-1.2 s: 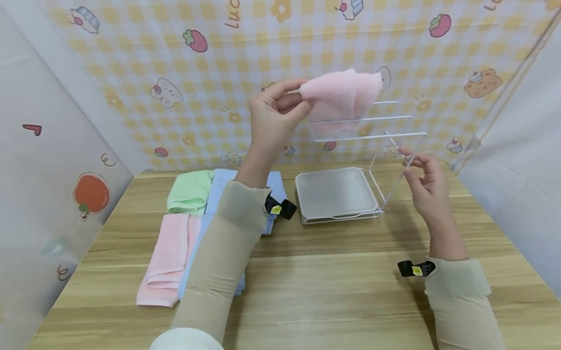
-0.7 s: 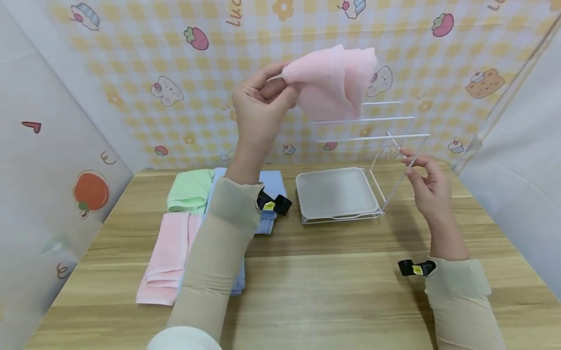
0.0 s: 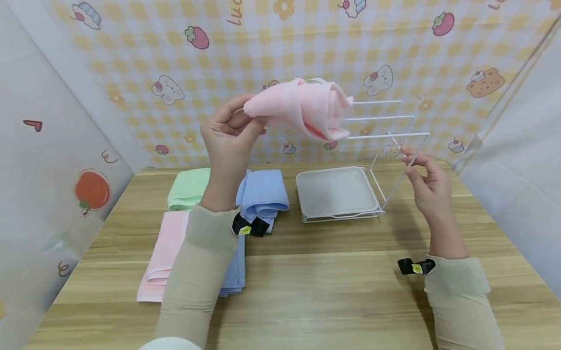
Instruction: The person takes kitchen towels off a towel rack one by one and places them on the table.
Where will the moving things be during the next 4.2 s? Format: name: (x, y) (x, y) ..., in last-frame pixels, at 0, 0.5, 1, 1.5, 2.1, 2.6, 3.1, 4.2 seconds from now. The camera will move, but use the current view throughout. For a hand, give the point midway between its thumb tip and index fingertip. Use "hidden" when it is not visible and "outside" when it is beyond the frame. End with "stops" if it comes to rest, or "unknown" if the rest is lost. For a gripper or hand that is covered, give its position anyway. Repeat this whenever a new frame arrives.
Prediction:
pink kitchen towel: (302, 108) (268, 115) (260, 165) (258, 205) (263, 239) (266, 262) (261, 250) (263, 253)
left hand: (261, 105) (227, 111) (230, 145) (235, 178) (243, 203) (246, 222) (241, 213) (245, 224)

